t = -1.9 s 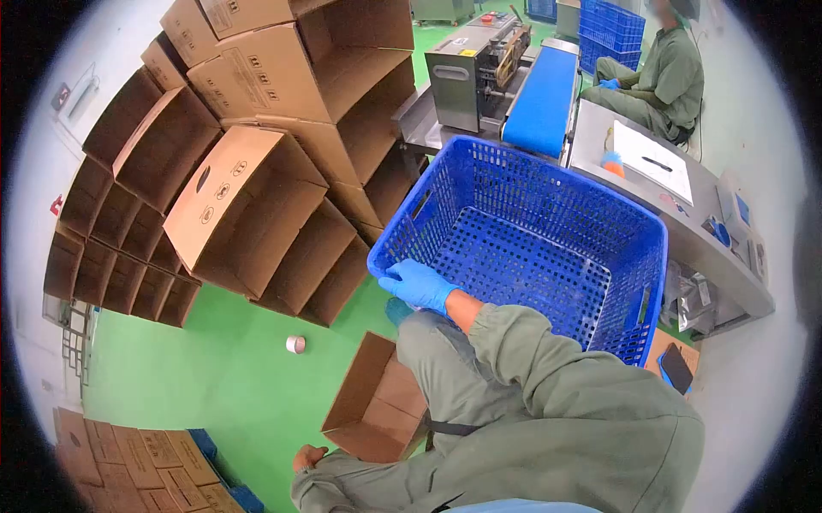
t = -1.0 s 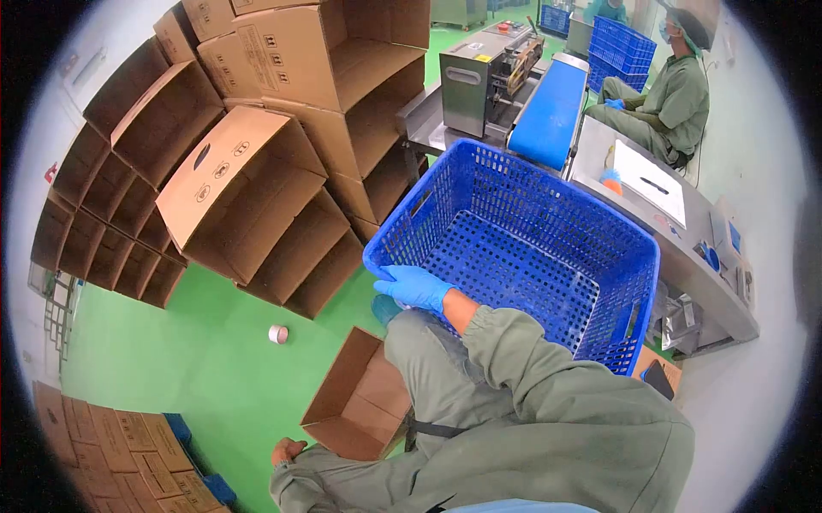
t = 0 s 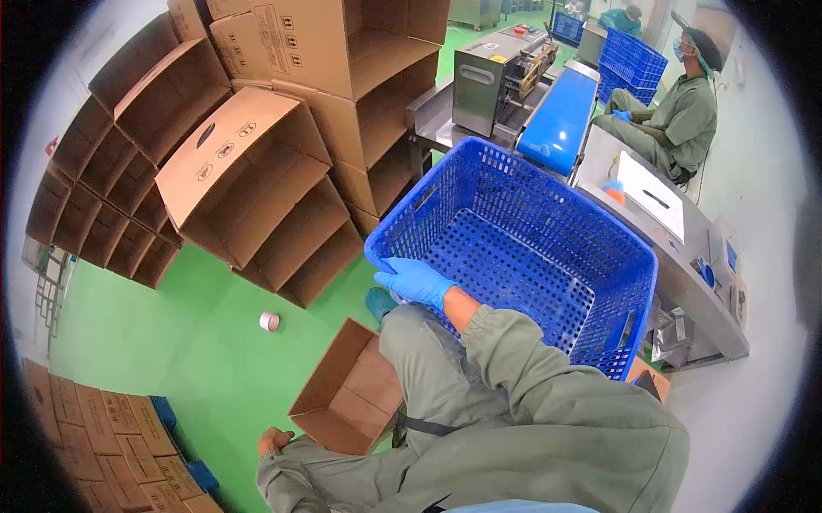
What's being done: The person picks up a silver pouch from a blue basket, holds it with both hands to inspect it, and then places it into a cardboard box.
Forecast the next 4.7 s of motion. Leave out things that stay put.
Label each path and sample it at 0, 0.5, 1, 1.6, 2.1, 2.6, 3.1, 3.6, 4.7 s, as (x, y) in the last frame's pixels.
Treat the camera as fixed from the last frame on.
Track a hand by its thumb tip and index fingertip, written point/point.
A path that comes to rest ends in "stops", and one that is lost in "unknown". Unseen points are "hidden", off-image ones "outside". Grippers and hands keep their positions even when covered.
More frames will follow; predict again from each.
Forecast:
left hand: (291, 436)/(281, 441) (291, 436)/(280, 439) (292, 435)/(280, 440) (292, 435)/(280, 439) (292, 434)/(280, 439) (291, 432)/(282, 436) (302, 419)/(295, 421) (295, 412)/(296, 417) (299, 427)/(293, 436)

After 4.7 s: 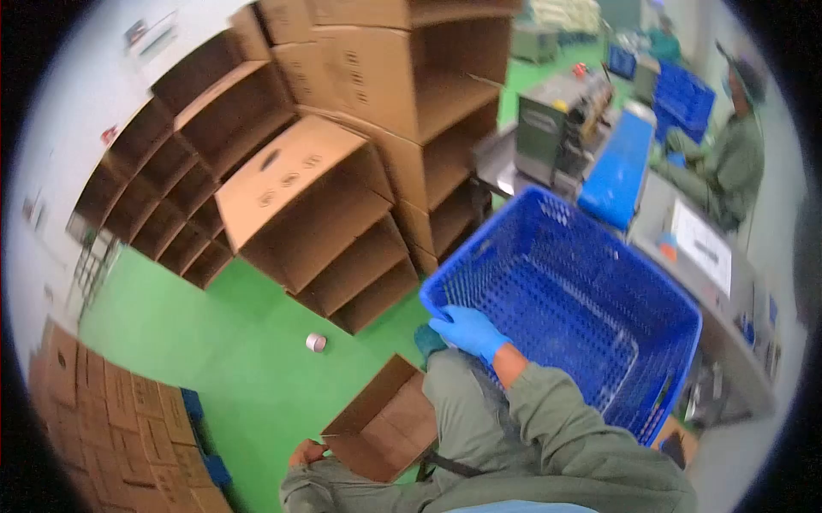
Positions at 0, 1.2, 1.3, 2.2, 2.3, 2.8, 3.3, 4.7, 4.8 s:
left hand: (329, 448)/(321, 455) (335, 439)/(325, 435) (333, 441)/(322, 436) (319, 446)/(312, 446) (319, 452)/(313, 453) (315, 446)/(312, 451) stops

